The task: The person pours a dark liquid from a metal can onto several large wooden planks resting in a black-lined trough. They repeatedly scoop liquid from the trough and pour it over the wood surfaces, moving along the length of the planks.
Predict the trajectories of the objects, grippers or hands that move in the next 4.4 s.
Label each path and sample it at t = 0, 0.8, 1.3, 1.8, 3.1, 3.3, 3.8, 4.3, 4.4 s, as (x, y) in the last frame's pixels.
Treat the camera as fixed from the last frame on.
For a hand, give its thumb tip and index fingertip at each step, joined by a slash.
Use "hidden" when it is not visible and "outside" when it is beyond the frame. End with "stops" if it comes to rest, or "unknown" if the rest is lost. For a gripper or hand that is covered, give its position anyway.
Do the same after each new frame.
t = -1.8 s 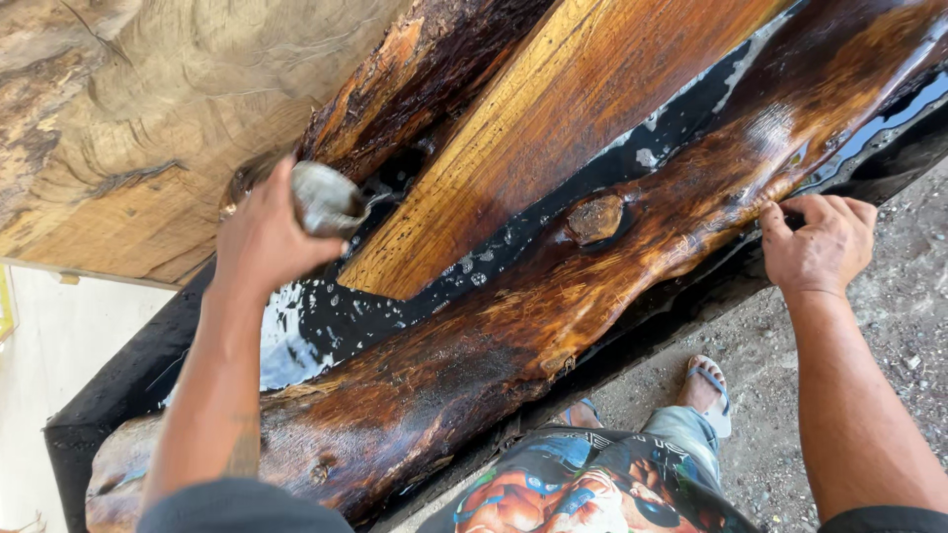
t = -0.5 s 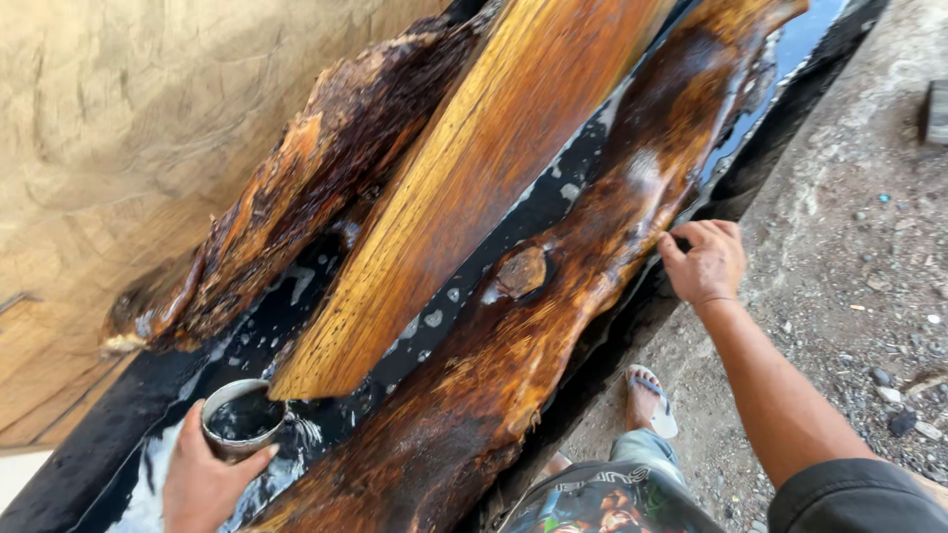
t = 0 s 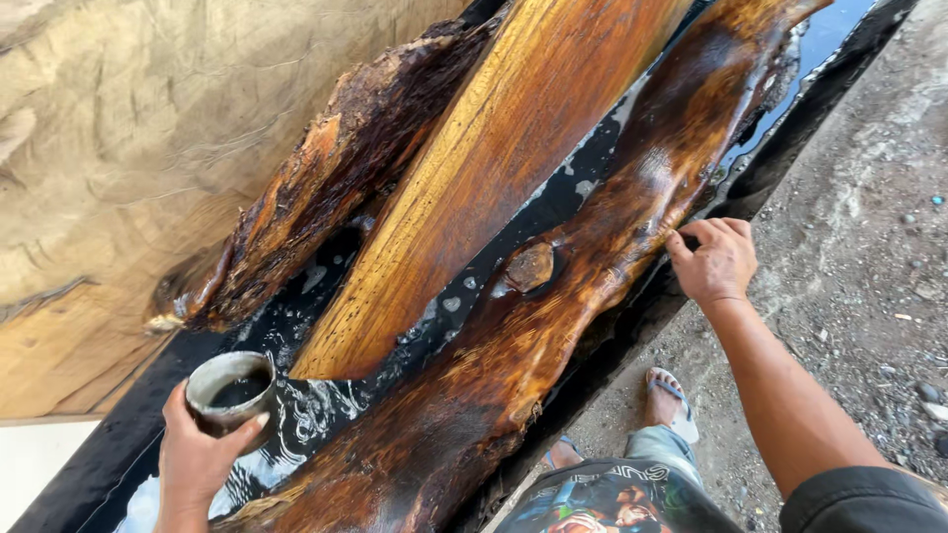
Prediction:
ribbed metal can: (233, 397) (356, 190) (237, 311) (280, 423) (215, 370) (203, 301) (285, 132) (326, 44) (321, 54)
left hand: (270, 409)/(185, 367) (382, 228)/(335, 125) (281, 329)/(177, 274) (306, 447)/(256, 385) (250, 380)/(157, 352) (243, 321)/(141, 274) (331, 155)/(253, 52) (371, 81)/outside (365, 90)/outside

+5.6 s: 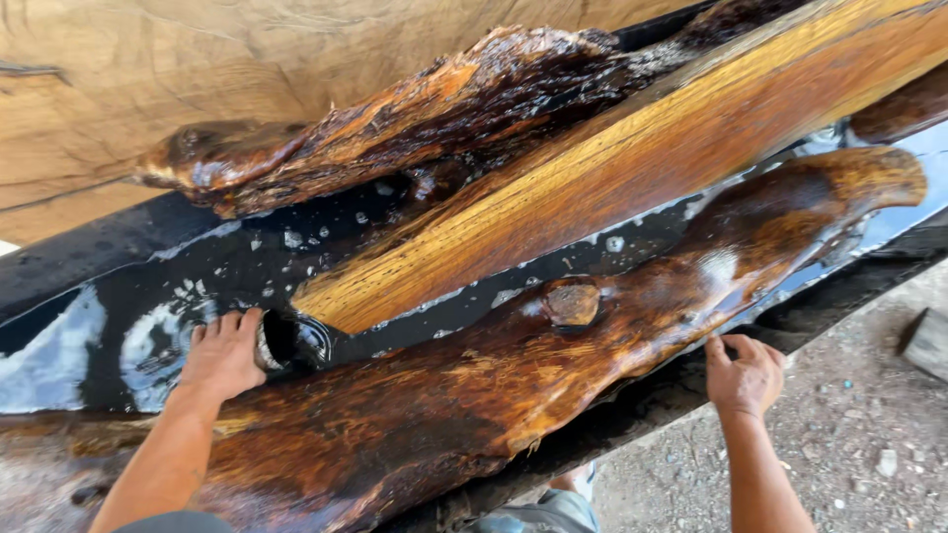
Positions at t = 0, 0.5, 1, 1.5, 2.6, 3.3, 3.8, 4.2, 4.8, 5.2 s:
ribbed metal can: (271, 341) (244, 307) (224, 290) (314, 132) outside (547, 12) (148, 282) (118, 322) (139, 318) (190, 298)
left hand: (267, 374)/(263, 299) (267, 338)/(203, 277) (253, 315)/(175, 253) (330, 180)/(264, 72) (649, 5)/outside (543, 78)/outside (177, 317)/(83, 251) (124, 337)/(78, 281) (176, 343)/(87, 298) (214, 340)/(138, 261)

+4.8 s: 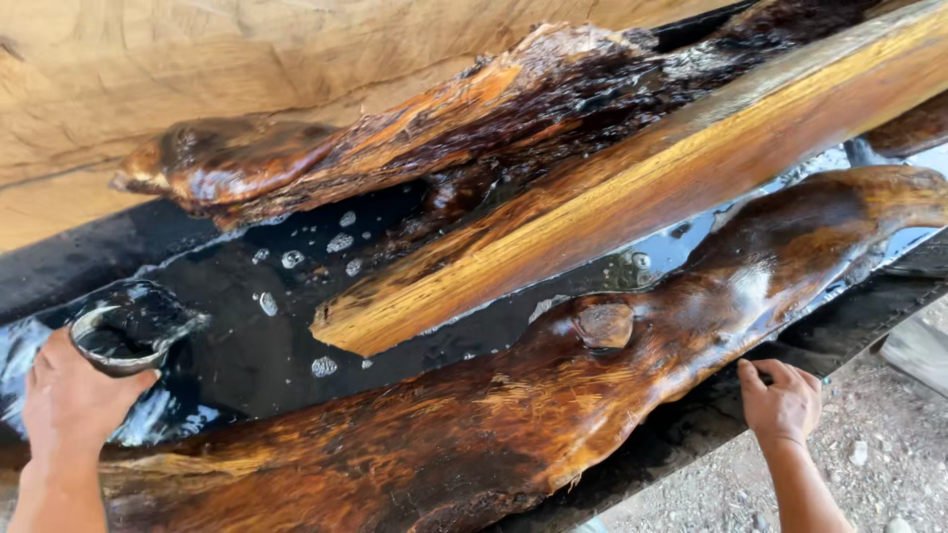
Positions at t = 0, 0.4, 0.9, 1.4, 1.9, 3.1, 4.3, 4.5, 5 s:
ribbed metal can: (121, 339) (189, 323) (281, 316) (487, 204) (760, 56) hidden (189, 366) (153, 386) (221, 382)
left hand: (166, 366)/(58, 318) (217, 370)/(125, 283) (284, 371)/(235, 260) (483, 258)/(469, 123) (752, 116)/outside unknown
right hand: (736, 350)/(747, 360) (736, 346)/(744, 360) (746, 347)/(749, 358) (753, 349)/(762, 357) (771, 354)/(777, 360) (783, 358)/(789, 363) (633, 401)/(658, 396) (634, 397)/(659, 396) (641, 399)/(670, 393)

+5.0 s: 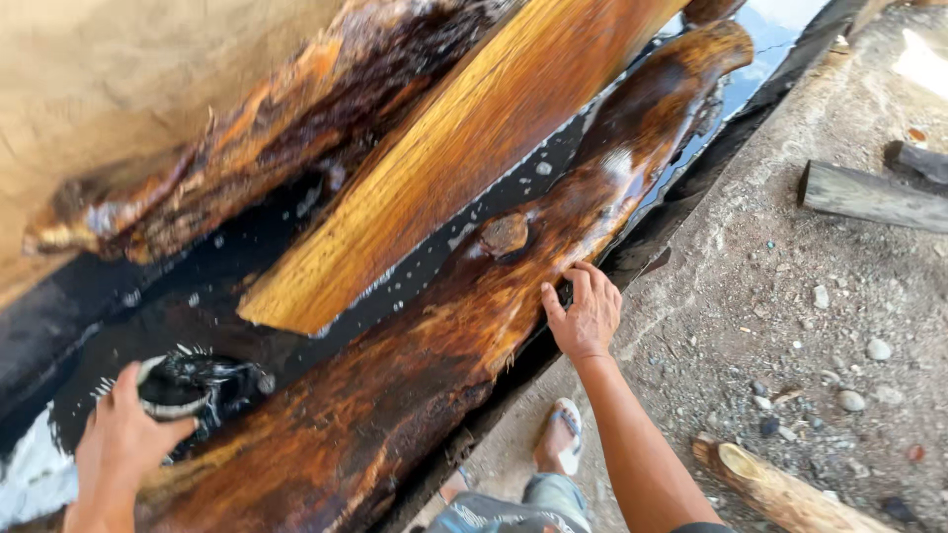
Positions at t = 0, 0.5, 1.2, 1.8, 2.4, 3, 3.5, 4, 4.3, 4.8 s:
ribbed metal can: (173, 391) (207, 269) (471, 1) outside outside (618, 126) (483, 256) (156, 485) (121, 413) (146, 411)
left hand: (204, 416)/(136, 346) (232, 300)/(135, 194) (491, 28)/outside outside outside (619, 151)/(656, 67) (471, 303)/(466, 188) (191, 519)/(78, 498) outside outside
right hand: (543, 280)/(565, 266) (539, 283)/(563, 257) (520, 303)/(546, 266) (506, 304)/(532, 262) (512, 300)/(533, 265) (531, 289)/(552, 262) (522, 295)/(553, 266) (207, 526)/(183, 408) (171, 444)/(116, 374) (177, 433)/(130, 389)

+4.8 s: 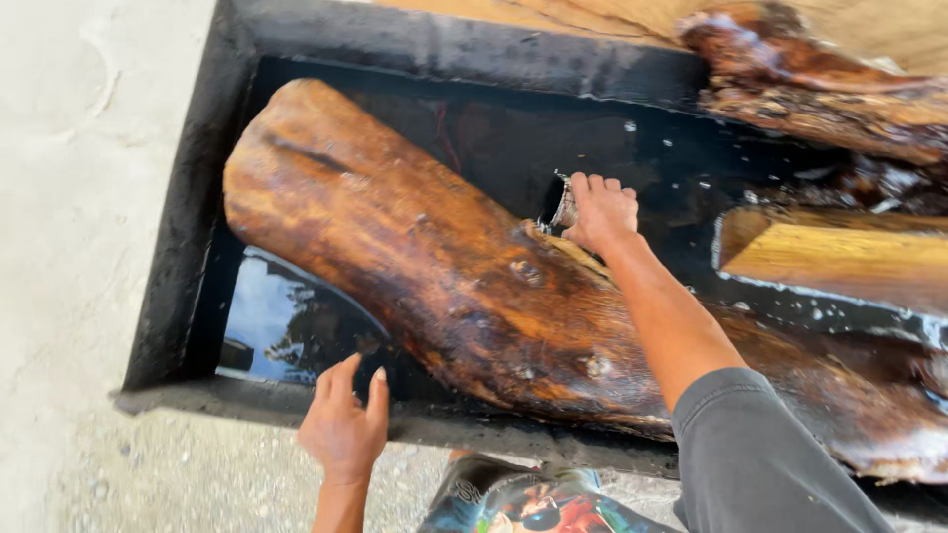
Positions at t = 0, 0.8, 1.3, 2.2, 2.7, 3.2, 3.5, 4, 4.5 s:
ribbed metal can: (567, 203) (505, 165) (437, 179) (591, 166) (573, 199) (582, 181) (522, 227) (398, 352) (365, 304)
left hand: (381, 373)/(355, 356) (390, 362)/(373, 368) stops
right hand: (564, 237)/(578, 179) (523, 209)/(511, 124) (473, 221)/(429, 133) (604, 200)/(609, 170) (581, 230)/(577, 169) (558, 223)/(618, 162) (498, 280)/(577, 207) (376, 414)/(452, 335) (439, 382)/(485, 361)

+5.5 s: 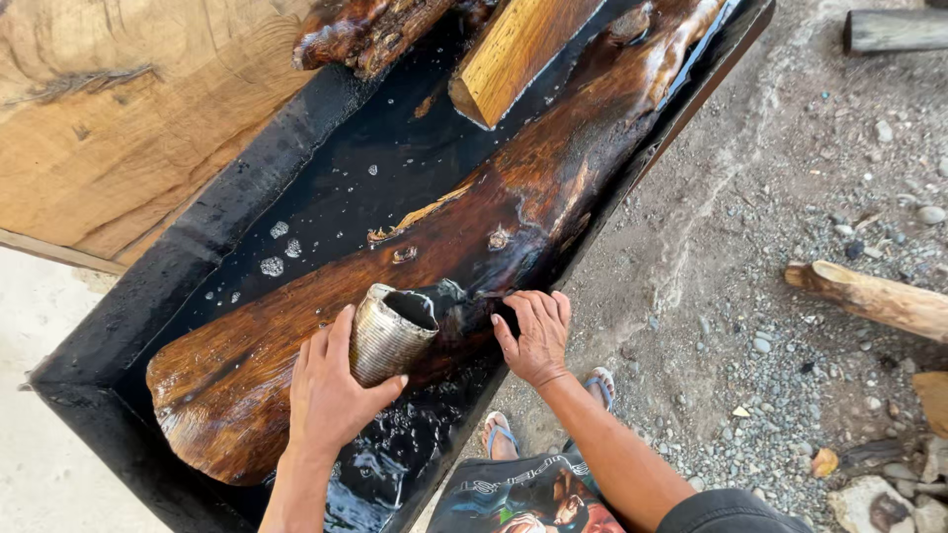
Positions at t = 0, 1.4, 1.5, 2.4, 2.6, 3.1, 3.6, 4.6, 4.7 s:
ribbed metal can: (390, 335) (390, 186) (332, 210) (275, 254) (292, 242) (345, 197) (510, 155) (441, 156) (402, 190)
left hand: (398, 383)/(343, 308) (411, 224)/(350, 161) (357, 242)/(286, 179) (293, 284)/(256, 216) (316, 267)/(265, 205) (355, 234)/(310, 162) (506, 196)/(489, 109) (467, 192)/(397, 119) (434, 218)/(352, 157)
right hand: (496, 318)/(507, 300) (494, 319)/(502, 312) (496, 319)/(503, 311) (500, 322)/(506, 317) (499, 322)/(507, 316) (496, 320)/(506, 317) (491, 317)/(507, 315) (553, 360)/(533, 328) (550, 357)/(526, 327)

